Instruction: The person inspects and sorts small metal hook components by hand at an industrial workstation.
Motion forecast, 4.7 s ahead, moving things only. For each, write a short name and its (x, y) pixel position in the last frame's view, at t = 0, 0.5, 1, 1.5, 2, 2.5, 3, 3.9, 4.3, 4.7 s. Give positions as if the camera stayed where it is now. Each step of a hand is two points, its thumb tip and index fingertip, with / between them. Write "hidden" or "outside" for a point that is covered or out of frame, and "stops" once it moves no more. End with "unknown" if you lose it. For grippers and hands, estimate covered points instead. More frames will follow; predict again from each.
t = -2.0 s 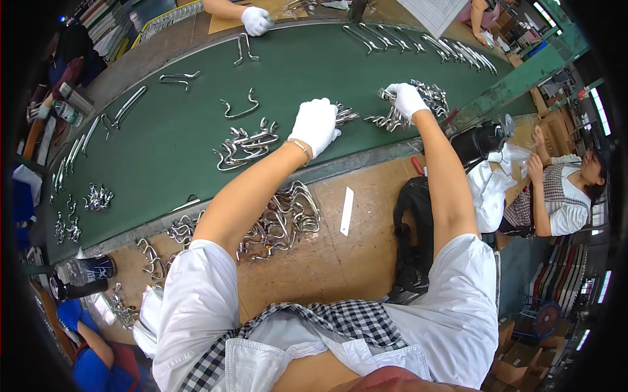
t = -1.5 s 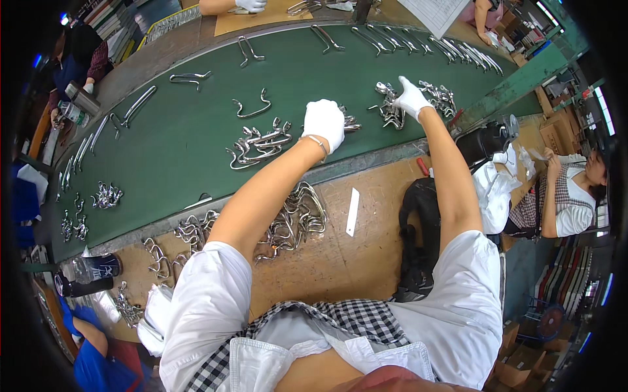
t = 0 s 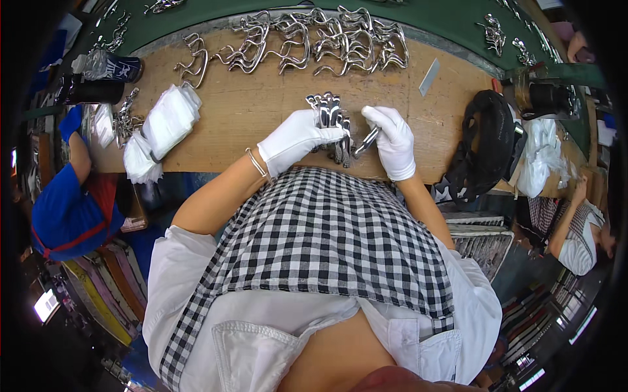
bunch of chrome hooks: (332, 125) (335, 130) (334, 136) (327, 145) (298, 101) (338, 88) (335, 93) outside outside outside
bunch of chrome hooks: outside outside outside outside outside outside outside outside outside (434, 7)
left hand: (346, 132)/(348, 132) (337, 115)/(346, 124) (334, 100)/(348, 112) (317, 78)/(363, 116) (324, 66)/(365, 74) (348, 124)/(351, 94) (342, 118)/(343, 93) (306, 97)/(308, 79) (341, 87)/(353, 80) (433, 31)/(439, 26)
right hand: (374, 125)/(367, 110) (351, 117)/(343, 87) (352, 113)/(343, 92) (366, 124)/(348, 94) (386, 110)/(325, 128) (353, 81)/(337, 74) (348, 80)/(341, 70) (341, 2)/outside outside (453, 17)/outside

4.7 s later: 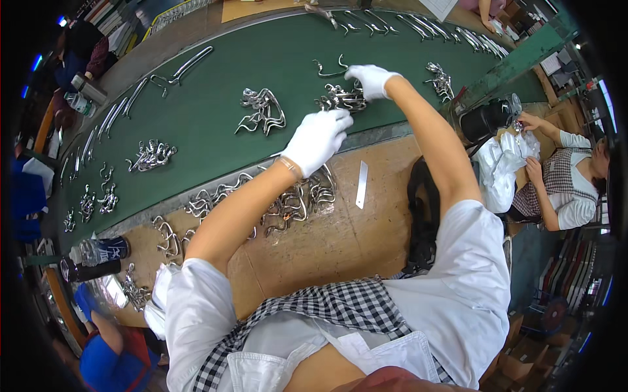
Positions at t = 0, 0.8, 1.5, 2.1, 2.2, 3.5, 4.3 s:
bunch of chrome hooks: (341, 98) (334, 121) (306, 263) (303, 268) (302, 269) (304, 281) (298, 270)
left hand: (347, 135)/(351, 125) (336, 120)/(331, 129) (298, 260)/(305, 254) (298, 254)/(299, 266) (296, 258)/(300, 268) (263, 258)/(311, 261) (306, 282)/(318, 257)
right hand: (364, 93)/(348, 78) (359, 75)/(356, 73) (323, 248)/(312, 245) (307, 254)/(293, 240) (307, 255)/(295, 242) (308, 265)/(288, 253) (342, 253)/(291, 272)

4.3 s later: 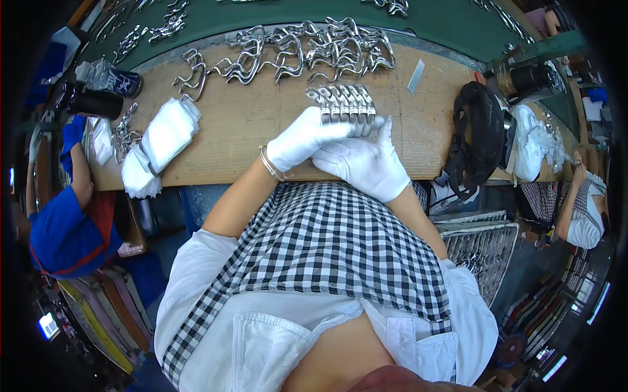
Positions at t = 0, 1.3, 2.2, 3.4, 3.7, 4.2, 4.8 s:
bunch of chrome hooks: (345, 108) (366, 130) (452, 24) stops
left hand: (351, 124)/(366, 113) (347, 151)/(344, 128) (331, 140)/(335, 137) (400, 158)/(406, 155) (361, 132)/(365, 131) (356, 129)/(361, 129) (430, 142)/(431, 133)
right hand: (392, 117)/(325, 128) (366, 123)/(365, 112) (453, 21)/(453, 17) (497, 238)/(499, 234) (479, 282)/(477, 285) (492, 251)/(493, 246) (488, 202)/(495, 200)

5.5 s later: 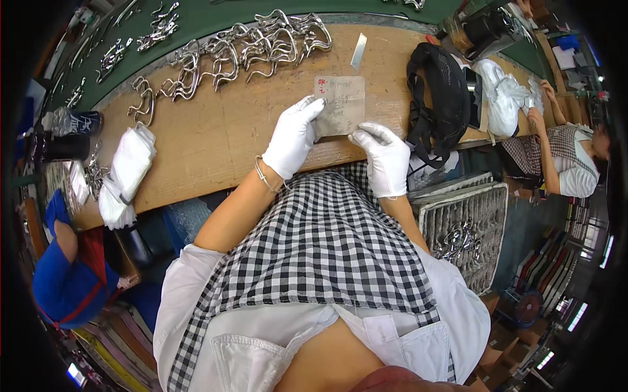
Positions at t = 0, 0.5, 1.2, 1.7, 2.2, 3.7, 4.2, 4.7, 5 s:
handwritten paper slip: (339, 105) (336, 111) (336, 110) (325, 104) (328, 106) hidden hidden hidden hidden
left hand: (321, 101)/(332, 95) (312, 99)/(325, 104) (315, 104)/(325, 107) (305, 97)/(318, 98) (291, 91)/(316, 103) (219, 146)/(241, 134) (156, 114)/(180, 99) outside outside
right hand: (358, 136)/(360, 127) (357, 139)/(357, 131) (355, 136)/(355, 129) (341, 133)/(342, 125) (337, 135)/(338, 127) (476, 161)/(480, 153) outside outside outside

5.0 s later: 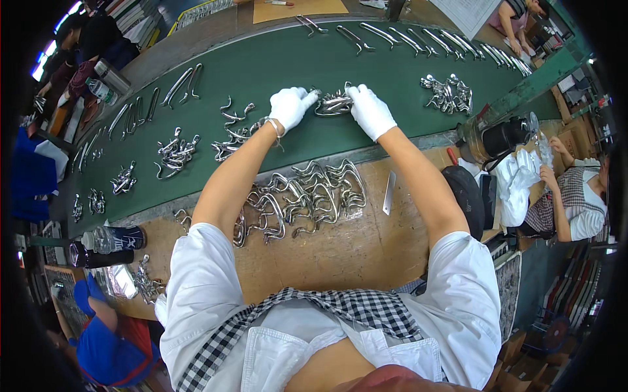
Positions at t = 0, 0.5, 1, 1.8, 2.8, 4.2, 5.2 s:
bunch of chrome hooks: (334, 102) (373, 89) (335, 109) (293, 287) (291, 281) (298, 286) (317, 287)
left hand: (316, 94)/(306, 100) (357, 111)/(351, 108) (341, 108)/(333, 108) (304, 272)/(300, 270) (296, 267)/(299, 258) (299, 271)/(308, 270) (285, 244)/(325, 257)
right hand: (358, 103)/(353, 93) (402, 89)/(408, 83) (387, 182)/(390, 170) (318, 277)/(316, 263) (330, 250)/(319, 240) (303, 263)/(294, 249) (321, 270)/(304, 246)

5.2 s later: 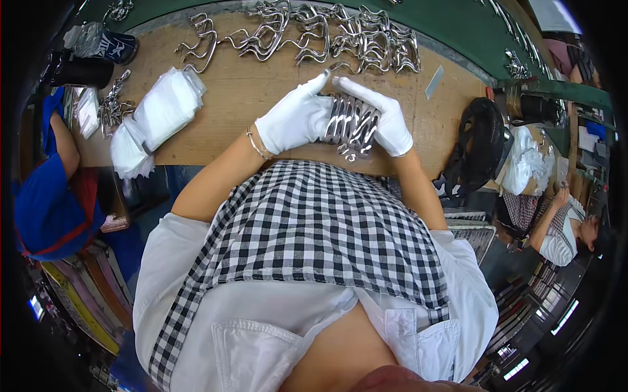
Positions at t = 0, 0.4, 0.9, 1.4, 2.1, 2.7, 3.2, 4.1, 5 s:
bunch of chrome hooks: (351, 122) (335, 110) (344, 122) (341, 83) (374, 71) (411, 59) (466, 32) (480, 39) (480, 39)
bunch of chrome hooks: hidden hidden hidden outside outside outside outside (419, 11) (424, 3)
left hand: (321, 72)/(354, 107) (304, 58)/(354, 94) (318, 74)/(357, 108) (330, 75)/(366, 80) (362, 113)/(371, 87) (369, 86)/(386, 60) (401, 11)/outside (412, 22)/(409, 9) (437, 12)/(427, 16)
right hand: (350, 116)/(343, 81) (377, 116)/(364, 102) (353, 107)/(335, 82) (395, 111)/(363, 133) (372, 70)/(358, 64) (405, 56)/(399, 47) (472, 30)/(469, 29) (415, 1)/outside (465, 53)/(473, 44)

